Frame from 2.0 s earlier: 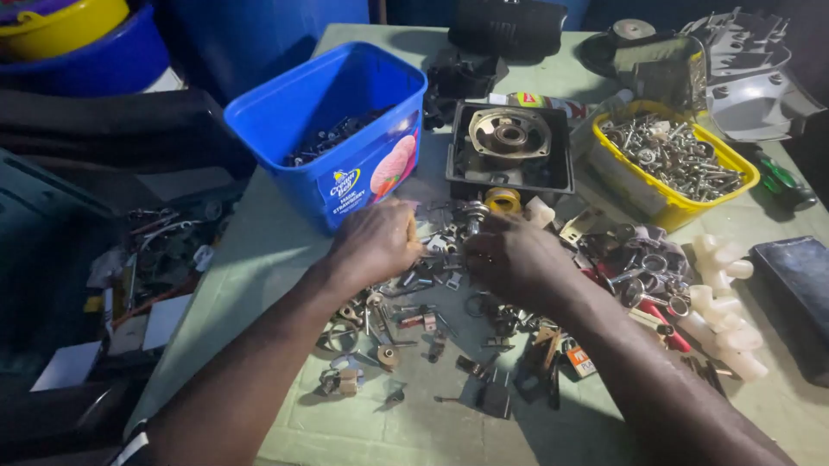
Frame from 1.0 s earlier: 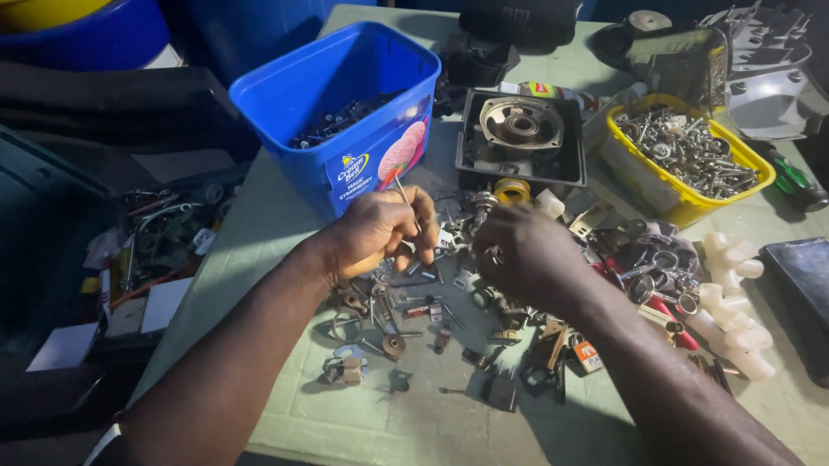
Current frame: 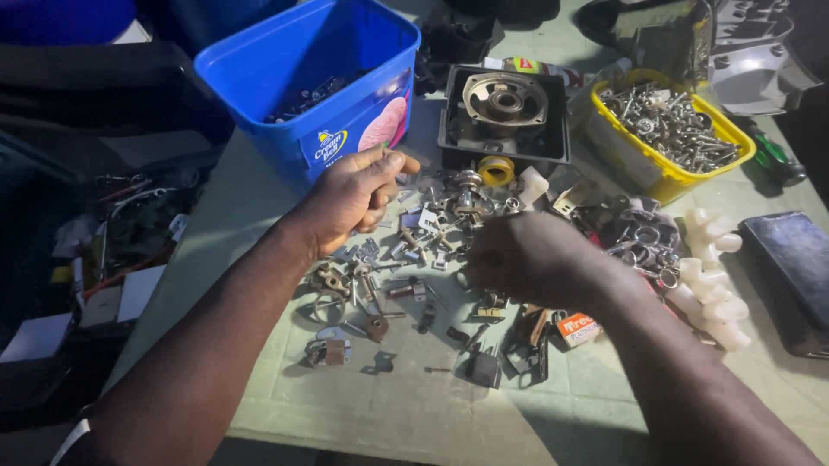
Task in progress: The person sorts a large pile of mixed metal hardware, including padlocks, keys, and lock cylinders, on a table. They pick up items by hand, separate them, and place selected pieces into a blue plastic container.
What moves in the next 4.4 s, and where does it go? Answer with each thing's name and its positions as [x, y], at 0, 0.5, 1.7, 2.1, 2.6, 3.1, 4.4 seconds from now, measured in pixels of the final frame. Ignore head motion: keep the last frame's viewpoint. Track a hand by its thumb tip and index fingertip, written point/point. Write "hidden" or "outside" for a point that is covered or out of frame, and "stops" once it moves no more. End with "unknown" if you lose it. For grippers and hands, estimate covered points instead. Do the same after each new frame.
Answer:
bunch of metal screws and bolts: [386, 160] [395, 209] [395, 197] [385, 177] [388, 182] [445, 211] [418, 202]
left hand: [396, 156]/[411, 164] [415, 185]/[432, 192] [413, 172]/[429, 176] [397, 157]/[416, 156] [403, 164]/[420, 163] [449, 203]/[469, 218] [424, 193]/[434, 186]
right hand: [466, 271]/[480, 272] [457, 243]/[461, 236] [553, 271]/[561, 255] [512, 274]/[523, 266] [497, 264]/[490, 269] [467, 234]/[469, 227] [467, 252]/[462, 246]

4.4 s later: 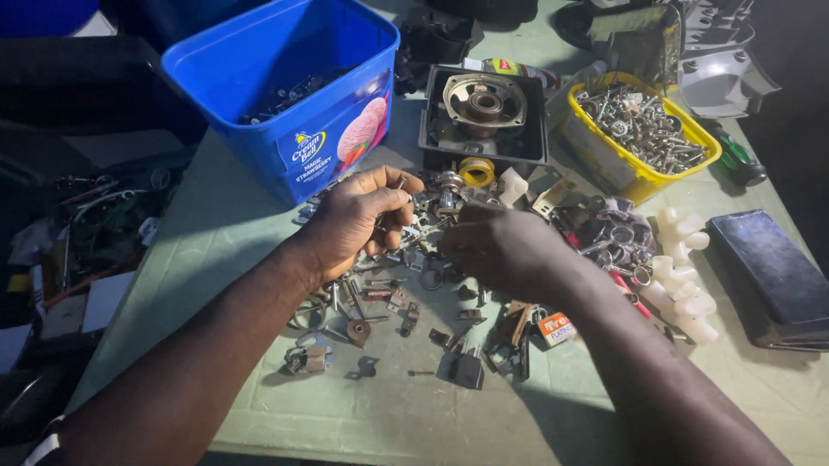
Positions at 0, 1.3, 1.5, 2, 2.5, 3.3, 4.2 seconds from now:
bunch of metal screws and bolts: [400, 207] [402, 197] [402, 197] [405, 198] [400, 197] [385, 200] [395, 199]
left hand: [407, 198]/[417, 191] [410, 205]/[419, 193] [411, 204]/[419, 193] [409, 202]/[418, 193] [409, 205]/[419, 194] [397, 178]/[410, 193] [413, 166]/[403, 206]
right hand: [450, 257]/[445, 251] [474, 239]/[472, 239] [470, 243]/[467, 239] [453, 279]/[462, 250] [484, 271]/[475, 263] [462, 226]/[464, 215] [491, 170]/[478, 152]

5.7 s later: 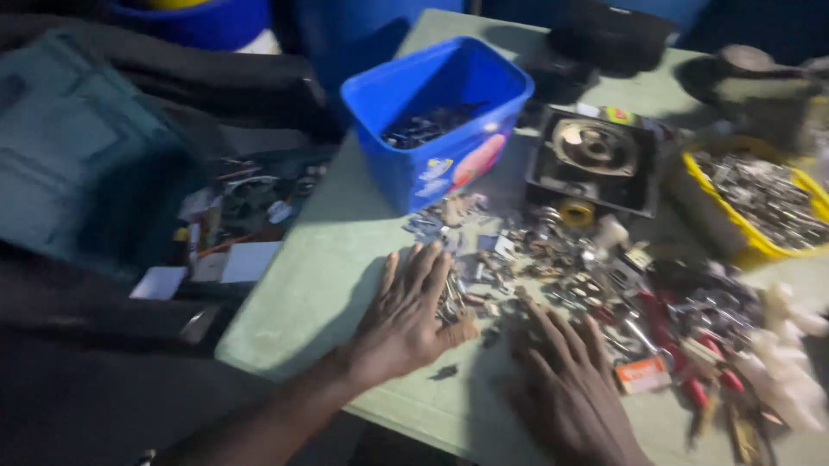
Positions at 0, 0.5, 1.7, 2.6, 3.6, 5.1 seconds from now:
orange and white Treet box: [641, 375] [665, 367] [678, 384] stops
left hand: [473, 329]/[446, 253] [461, 279]/[441, 219] [508, 340]/[520, 274] [485, 286]/[469, 213] [507, 245]/[501, 196] [393, 222]/[392, 207]
right hand: [502, 389]/[512, 346] [536, 342]/[560, 298] [589, 377]/[571, 360] [503, 435]/[571, 353] [514, 335]/[528, 285] [452, 263]/[458, 260]

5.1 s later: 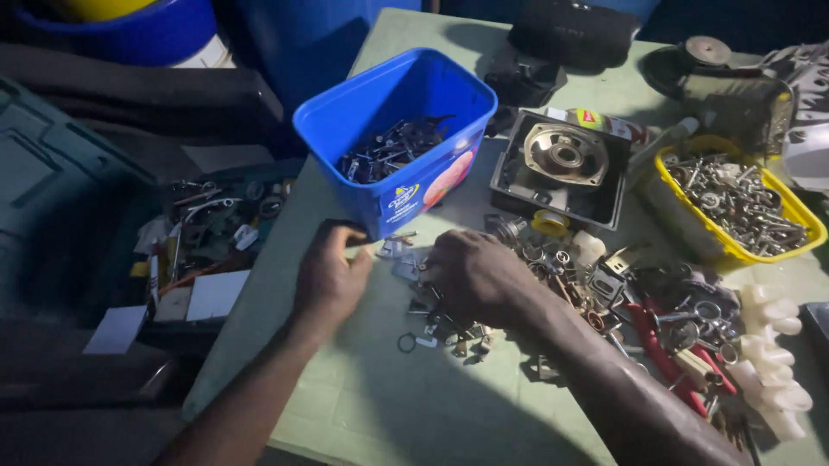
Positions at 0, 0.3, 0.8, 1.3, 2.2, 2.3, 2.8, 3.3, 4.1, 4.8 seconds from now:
handful of mixed metal hardware: hidden hidden [452, 300] [452, 300] [467, 308] [471, 304] [470, 303] [492, 288] [507, 283] [529, 245]
left hand: [363, 251]/[360, 235] [371, 269]/[377, 244] [416, 292]/[434, 277] [402, 308]/[422, 279] [440, 312]/[465, 285] [436, 311]/[464, 277] [448, 313]/[473, 282] [492, 313]/[498, 271] [491, 286]/[494, 255] [471, 231]/[481, 202]
right hand: [427, 294]/[434, 286] [410, 295]/[417, 285] [502, 319]/[499, 280] [486, 304]/[484, 281] [482, 303]/[474, 281] [488, 320]/[486, 276] [483, 317]/[470, 285] [507, 307]/[499, 269] [526, 297]/[510, 256] [525, 247]/[521, 216]

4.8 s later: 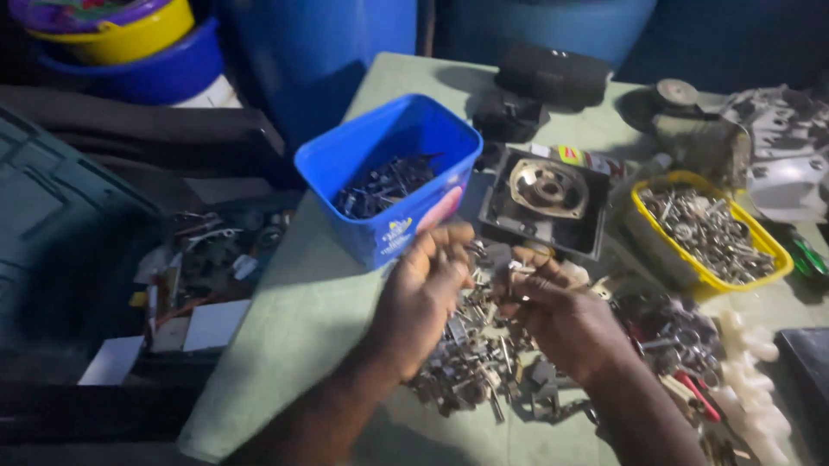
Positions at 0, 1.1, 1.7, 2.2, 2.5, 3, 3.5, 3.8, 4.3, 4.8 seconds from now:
yellow tape roll: [537, 253] [537, 253] [537, 253] [537, 253] [537, 253] [526, 259] [489, 267] [492, 267] [494, 270] [600, 406]
white plastic elbow fitting: [573, 274] [573, 274] [573, 274] [573, 274] [573, 274] [573, 274] [624, 289] [660, 300] [737, 322] [696, 442]
handful of mixed metal hardware: [516, 276] hidden [439, 165] hidden hidden hidden hidden hidden hidden hidden
left hand: [461, 263]/[471, 236] [445, 265]/[463, 246] [428, 171]/[417, 149] [464, 285]/[479, 273] [511, 260]/[521, 244] [525, 268]/[522, 265] [490, 279]/[486, 276] [489, 278]/[485, 276] [493, 282]/[492, 279] [604, 419]/[613, 400]
right hand: [512, 277]/[509, 248] [480, 253]/[473, 245] [455, 143]/[453, 132] [576, 297]/[568, 281] [592, 293]/[586, 268] [599, 309]/[604, 300] [559, 302]/[554, 285] [557, 289]/[561, 272] [739, 348]/[736, 330] [667, 424]/[664, 414]

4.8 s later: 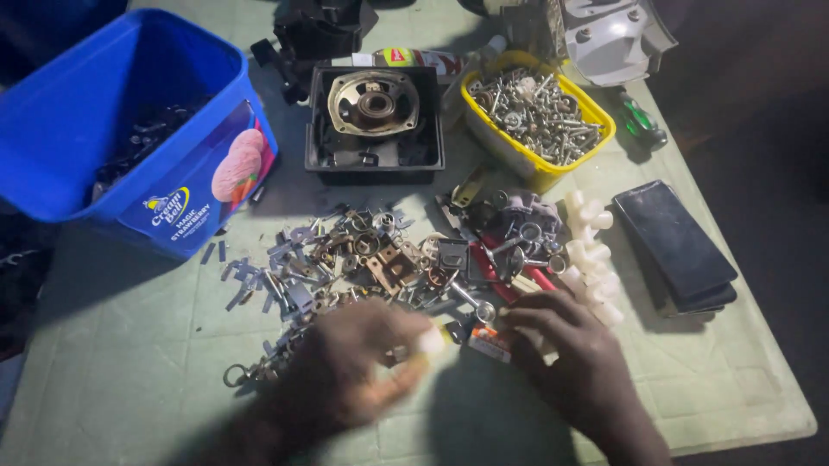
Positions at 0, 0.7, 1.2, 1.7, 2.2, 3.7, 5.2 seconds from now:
yellow tape roll: [435, 340] [441, 374] stops
bunch of white plastic fittings: [591, 256] [591, 256] [594, 246] [584, 214] [620, 220] [89, 168] [89, 168]
white plastic elbow fitting: [534, 342] [543, 357] [523, 341] [523, 341] [523, 341] hidden hidden
left hand: [426, 361]/[429, 340] [423, 393]/[429, 379] [341, 356]/[337, 332] [362, 350]/[364, 328] [342, 348]/[343, 330] [150, 262]/[177, 249] [240, 312]/[266, 269]
right hand: [508, 332]/[503, 323] [516, 334]/[522, 330] [568, 279]/[611, 232] [576, 222]/[603, 183] [621, 230]/[635, 211] [418, 402]/[387, 333] [327, 281]/[311, 238]

